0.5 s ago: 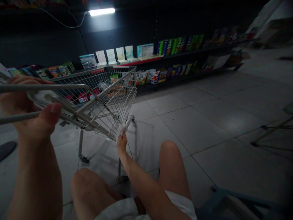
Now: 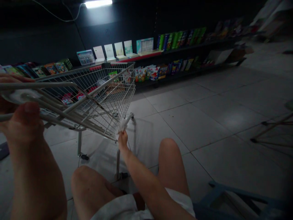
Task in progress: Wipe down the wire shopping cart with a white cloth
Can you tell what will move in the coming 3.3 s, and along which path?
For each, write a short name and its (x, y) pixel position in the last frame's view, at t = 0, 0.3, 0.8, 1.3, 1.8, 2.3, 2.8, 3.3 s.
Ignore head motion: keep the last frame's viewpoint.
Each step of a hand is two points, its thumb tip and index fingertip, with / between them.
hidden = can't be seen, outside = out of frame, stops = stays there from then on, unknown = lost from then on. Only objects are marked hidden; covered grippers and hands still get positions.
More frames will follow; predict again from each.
wire shopping cart: hidden hidden (87, 106) (84, 110) (81, 115) (85, 117) stops
white cloth: hidden hidden (101, 77) (92, 84) (72, 98) (138, 86) (116, 127) (102, 112)

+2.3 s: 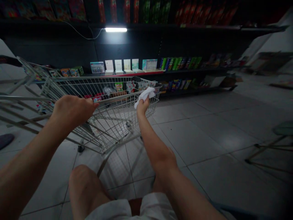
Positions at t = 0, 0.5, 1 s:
white cloth: (145, 96) (121, 129) (115, 112)
right hand: (141, 101)/(144, 93) (127, 131)/(123, 129) (106, 119)/(110, 112)

